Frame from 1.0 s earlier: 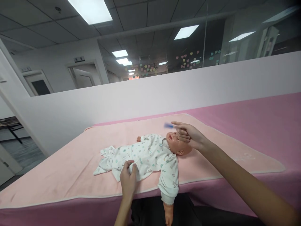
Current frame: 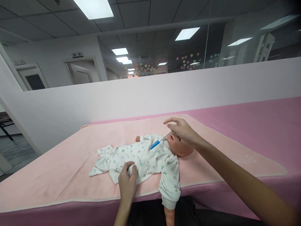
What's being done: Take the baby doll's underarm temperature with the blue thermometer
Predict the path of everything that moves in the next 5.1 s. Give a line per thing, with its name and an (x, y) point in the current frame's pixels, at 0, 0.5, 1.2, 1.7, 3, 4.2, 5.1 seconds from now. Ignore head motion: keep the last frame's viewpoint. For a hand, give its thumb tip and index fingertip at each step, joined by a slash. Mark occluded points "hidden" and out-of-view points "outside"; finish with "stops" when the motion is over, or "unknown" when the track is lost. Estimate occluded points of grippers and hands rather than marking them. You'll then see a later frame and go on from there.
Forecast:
blue-capped pen-shaped thermometer: (161, 140) (161, 137) (193, 166) stops
left hand: (135, 166)/(134, 166) (135, 167)/(134, 166) (163, 145)/(163, 144) (159, 148)/(162, 145) (158, 150)/(159, 152) (157, 152)/(160, 152) (151, 156)/(154, 155)
right hand: (165, 128)/(163, 126) (169, 128)/(167, 127) (202, 154)/(200, 153) (167, 150)/(160, 144) (162, 148)/(163, 151) (162, 147)/(162, 148) (156, 157)/(151, 152)

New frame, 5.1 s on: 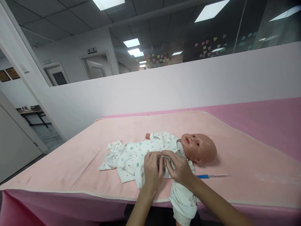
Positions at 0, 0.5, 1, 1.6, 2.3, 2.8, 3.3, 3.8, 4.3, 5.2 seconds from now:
blue-capped pen-shaped thermometer: (212, 176) (212, 176) (212, 176) (212, 176) (212, 176) (212, 176) (212, 176) (212, 176) (210, 174) (170, 134)
left hand: (161, 158)/(164, 157) (160, 158)/(163, 155) (160, 158)/(162, 156) (155, 160)/(157, 156) (153, 164)/(155, 159) (151, 162)/(153, 159) (150, 161)/(153, 158) (146, 162)/(150, 158) (166, 151)/(168, 150) (163, 119)/(160, 122)
right hand: (168, 160)/(161, 154) (165, 158)/(161, 155) (165, 157)/(162, 151) (166, 157)/(164, 156) (168, 157)/(164, 155) (167, 157)/(164, 155) (167, 157)/(164, 155) (168, 156)/(164, 155) (220, 173)/(213, 166) (178, 137)/(176, 141)

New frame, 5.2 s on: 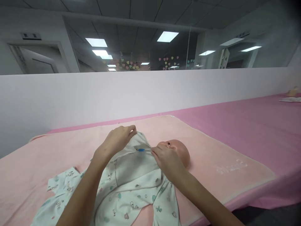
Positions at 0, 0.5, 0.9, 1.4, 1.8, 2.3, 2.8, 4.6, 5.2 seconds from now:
white patterned baby onesie: (125, 182) (120, 188) stops
left hand: (137, 131)/(134, 136) (142, 137)/(138, 140) (140, 138)/(137, 143) (141, 147)/(137, 152) (146, 156)/(146, 152) (142, 142)/(137, 147) (138, 145)/(131, 152) (150, 151)/(151, 150) (150, 152)/(148, 151)
right hand: (155, 151)/(154, 157) (150, 161)/(148, 162) (158, 180)/(149, 181) (151, 157)/(146, 158) (175, 139)/(174, 141) (179, 141)/(169, 144) (184, 143)/(179, 144) (183, 144)/(177, 145) (188, 142)/(180, 143)

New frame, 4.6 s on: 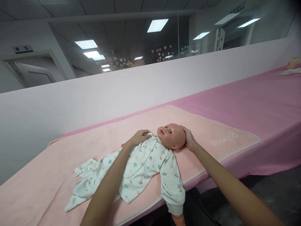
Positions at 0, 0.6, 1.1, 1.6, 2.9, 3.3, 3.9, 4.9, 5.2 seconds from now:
blue-capped pen-shaped thermometer: hidden hidden hidden hidden hidden hidden (143, 107) (192, 158) (191, 157)
left hand: (152, 136)/(153, 136) (152, 137)/(151, 137) (152, 132)/(153, 129) (153, 135)/(150, 138) (144, 123)/(143, 127) (144, 122)/(144, 126) (157, 156)/(158, 148) (159, 143)/(158, 144) (158, 141)/(155, 143)
right hand: (180, 126)/(175, 128) (185, 124)/(178, 127) (187, 124)/(181, 126) (190, 125)/(185, 128) (144, 131)/(145, 129) unknown

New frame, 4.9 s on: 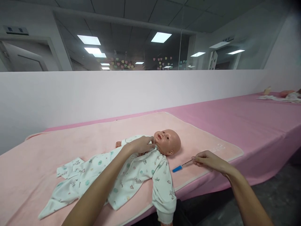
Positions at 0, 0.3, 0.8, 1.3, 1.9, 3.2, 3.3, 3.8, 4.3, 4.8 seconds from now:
left hand: (155, 147)/(154, 148) (154, 145)/(151, 147) (144, 136)/(141, 139) (149, 143)/(147, 146) (151, 145)/(146, 149) (146, 150)/(147, 150) (146, 151)/(148, 151) (134, 160)/(139, 150) (133, 161)/(137, 157) (141, 162)/(141, 158)
right hand: (192, 158)/(199, 167) (189, 159)/(201, 165) (151, 147)/(149, 150) (156, 146)/(152, 146) (150, 146)/(148, 143) (152, 148)/(149, 149) (150, 149)/(148, 149) (151, 153)/(150, 151) (145, 158)/(142, 158) (146, 156)/(143, 158)

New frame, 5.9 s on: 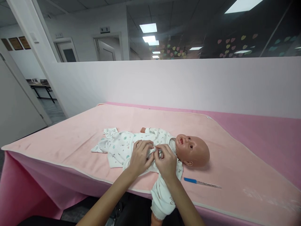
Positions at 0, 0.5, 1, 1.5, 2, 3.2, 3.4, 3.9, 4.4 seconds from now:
left hand: (153, 153)/(155, 150) (152, 152)/(154, 151) (150, 153)/(147, 156) (138, 150)/(137, 146) (141, 152)/(142, 148) (143, 154)/(144, 148) (143, 154)/(143, 148) (142, 155)/(145, 148) (143, 157)/(146, 153)
right hand: (159, 150)/(155, 149) (159, 148)/(155, 148) (161, 148)/(156, 148) (156, 151)/(151, 147) (154, 150)/(150, 149) (155, 154)/(149, 149) (155, 152)/(149, 149) (149, 155)/(146, 151) (151, 154)/(147, 153)

